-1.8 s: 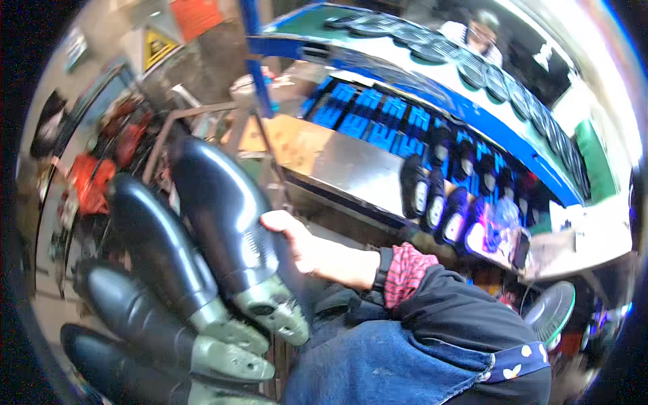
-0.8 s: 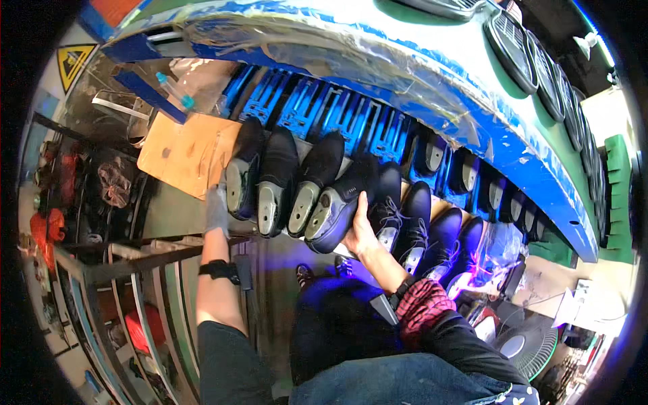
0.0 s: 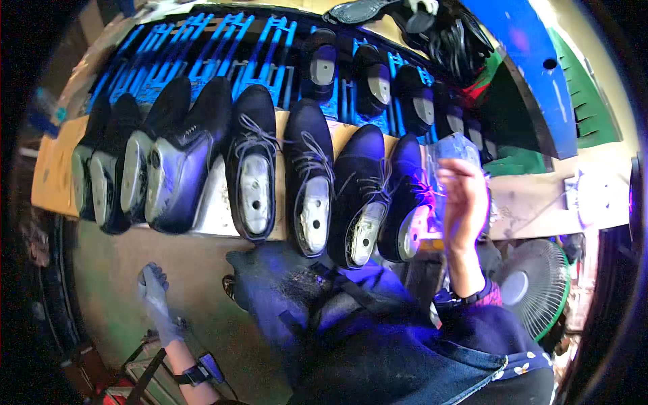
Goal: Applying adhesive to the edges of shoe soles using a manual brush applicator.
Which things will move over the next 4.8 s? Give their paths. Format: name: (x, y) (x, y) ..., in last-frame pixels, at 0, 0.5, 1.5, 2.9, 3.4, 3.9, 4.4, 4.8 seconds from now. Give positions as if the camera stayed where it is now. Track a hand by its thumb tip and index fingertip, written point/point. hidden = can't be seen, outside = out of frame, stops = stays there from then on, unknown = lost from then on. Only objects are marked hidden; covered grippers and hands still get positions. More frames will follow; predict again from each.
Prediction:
black lace-up shoe on last: (407, 197) (407, 197) (417, 175) (386, 267) (380, 269) (381, 271) (389, 267) (389, 263)
glue brush with wrapped handle: hidden (466, 187) (465, 184) (465, 231) (434, 223) (433, 216) (475, 272) (490, 315)
left hand: (148, 268)/(154, 265) (295, 286)/(270, 272) (426, 203)/(426, 164) (392, 259)/(399, 238) (390, 272)/(387, 239) (391, 275)/(385, 240) (394, 257)/(405, 243) (391, 254)/(412, 244)
right hand: (463, 184)/(446, 172) (400, 181)/(401, 167) (466, 189)/(471, 191) (471, 228)/(469, 227) (442, 213)/(441, 215) (442, 205)/(441, 210) (483, 265)/(478, 267) (483, 323)/(491, 309)

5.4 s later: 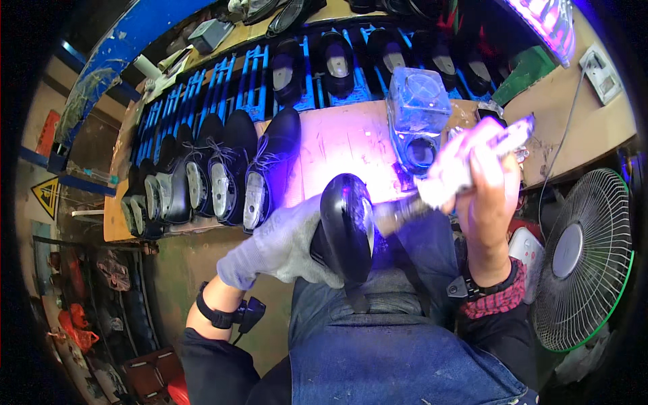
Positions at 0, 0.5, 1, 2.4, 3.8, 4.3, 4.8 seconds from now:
black lace-up shoe on last: (344, 228) (342, 225) (334, 222) (339, 212) hidden (280, 247) (297, 184)
glue brush with wrapped handle: (454, 177) (425, 162) (408, 199) (377, 151) (359, 240) (362, 200) (427, 141)
left hand: (336, 286)/(351, 198) (337, 280)/(351, 218) (330, 248)/(348, 205) (313, 223)/(348, 218) (310, 256)/(305, 236) (285, 220)/(325, 222) (249, 185)/(298, 189)
right hand: (465, 152)/(457, 160) (425, 143)/(425, 142) (394, 203)/(404, 192) (364, 152)/(372, 155) (357, 283)/(341, 263) (352, 236)/(334, 217) (396, 143)/(393, 125)

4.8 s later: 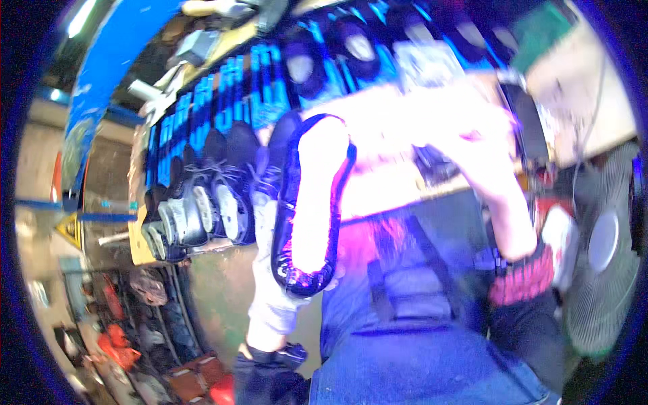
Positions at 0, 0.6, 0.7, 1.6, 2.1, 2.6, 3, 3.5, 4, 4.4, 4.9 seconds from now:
black lace-up shoe on last: (312, 202) (264, 79) (260, 77) (251, 96) stops
black lace-up shoe on last: (271, 167) (271, 167) (271, 167) (286, 171) (333, 261) (334, 256) (333, 257) (334, 263) (326, 261) (321, 255) (333, 260)
glue brush with wrapped handle: (461, 137) (489, 144) (484, 139) (469, 139) (424, 166) (360, 160) (360, 164) (393, 248) (392, 358) (429, 265) (384, 246)
left hand: (258, 210)/(314, 208) (277, 72)/(247, 66) (278, 76)/(256, 80) (310, 185)/(272, 115) (323, 260)/(310, 222) (334, 276)/(316, 232) (337, 275)/(317, 231) (335, 250)/(319, 240) (332, 247)/(302, 206) (330, 283)/(319, 206) (340, 312)/(350, 248)
right hand: (423, 141)/(417, 119) (491, 149)/(496, 132) (489, 144)/(492, 129) (465, 146)/(464, 132) (436, 148)/(434, 149) (355, 144)/(361, 150) (354, 147)/(360, 153) (376, 239)/(388, 234) (377, 377)/(399, 345) (401, 270)/(419, 260) (381, 244)/(395, 205)

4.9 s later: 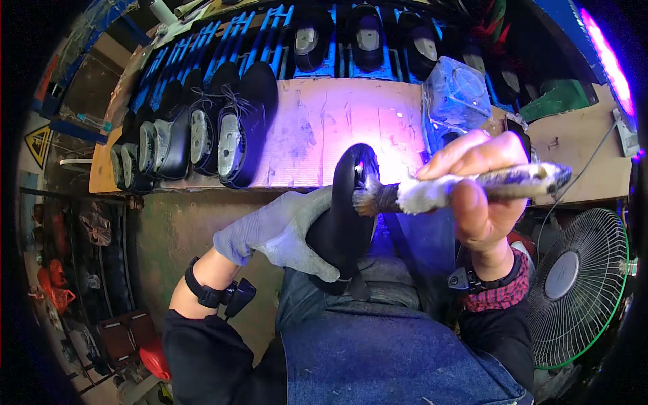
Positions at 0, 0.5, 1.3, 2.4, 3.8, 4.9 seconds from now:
black lace-up shoe on last: (346, 218) (334, 202) (351, 194) (351, 204) (312, 217) (346, 144)
glue brush with wrapped handle: (456, 189) (432, 189) (442, 174) (379, 211) (397, 171) (496, 164)
left hand: (335, 275)/(355, 213) (314, 196)/(340, 185) (317, 201)/(359, 197) (310, 194)/(362, 196) (323, 213)/(317, 193) (294, 120)/(334, 102)
right hand: (462, 183)/(467, 161) (425, 186)/(432, 181) (441, 164)/(442, 167) (353, 222)/(374, 226) (385, 206)/(399, 185) (480, 174)/(490, 163)

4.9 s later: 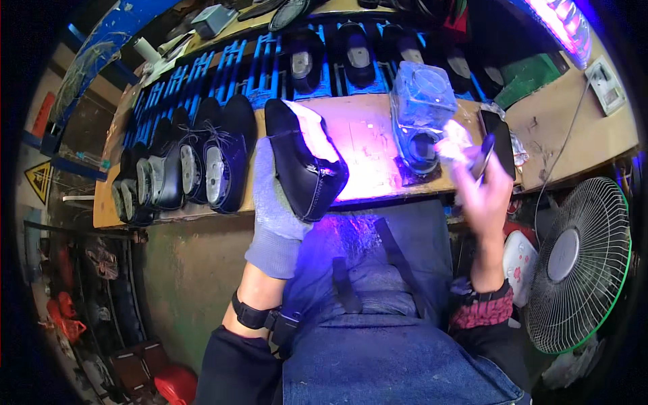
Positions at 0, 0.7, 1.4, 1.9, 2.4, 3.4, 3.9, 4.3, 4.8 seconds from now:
black lace-up shoe on last: (306, 157) (277, 117) (263, 56) (275, 70) stops
black lace-up shoe on last: (229, 155) (229, 155) (229, 155) (234, 154) (257, 162) (311, 239) (313, 243) (313, 242) (313, 235)
glue brush with wrapped handle: (468, 154) (491, 137) (492, 174) (456, 140) (449, 147) (358, 142) (348, 132) (357, 175) (380, 251)
left hand: (269, 143)/(303, 122) (263, 98)/(290, 97) (276, 54)/(261, 57) (250, 153)/(231, 113) (270, 182)/(261, 118) (295, 228)/(292, 202) (296, 237)/(294, 206) (295, 233)/(293, 204) (306, 231)/(299, 213)
right hand: (453, 167)/(463, 154) (478, 141)/(490, 134) (500, 154)/(490, 159) (451, 141)/(451, 137) (437, 147)/(440, 139) (360, 134)/(363, 138) (343, 123)/(348, 129) (355, 161)/(356, 169) (359, 245)/(375, 244)

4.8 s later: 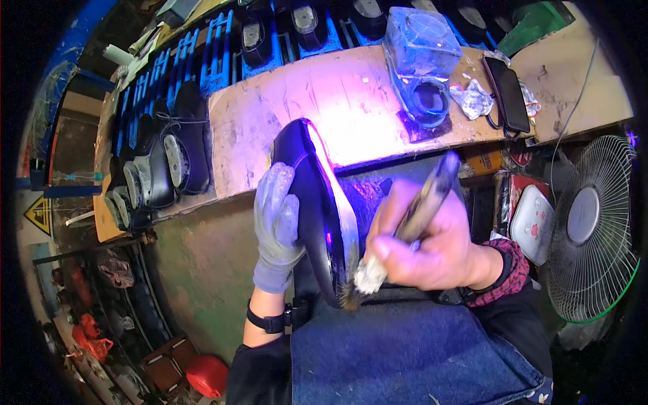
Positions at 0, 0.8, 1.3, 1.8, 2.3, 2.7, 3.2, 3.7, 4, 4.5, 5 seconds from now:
black lace-up shoe on last: (318, 211) (324, 221) (325, 202) (334, 189) (339, 196) (329, 197) (307, 197) (329, 181) (330, 183) (321, 182) (286, 115)
glue brush with wrapped handle: (399, 231) (362, 139) (423, 252) (487, 289) (436, 117) (405, 141) (470, 87) (435, 128) (332, 81) (355, 148) (272, 243)
left hand: (309, 210)/(297, 192) (300, 210)/(291, 179) (308, 198)/(291, 173) (310, 241)/(296, 157) (332, 273)/(338, 199) (319, 258)/(336, 184) (278, 174)/(313, 161) (294, 199)/(334, 182) (289, 199)/(332, 185) (288, 192)/(328, 171) (296, 224)/(272, 193)
right hand: (372, 227)/(392, 223) (352, 121)/(359, 132) (403, 272)/(410, 231) (436, 323)/(460, 264) (442, 86)/(433, 80) (396, 154)/(398, 128) (454, 83)/(459, 86) (437, 116)/(436, 117) (322, 74)/(336, 80) (335, 151)/(348, 151) (321, 263)/(288, 236)

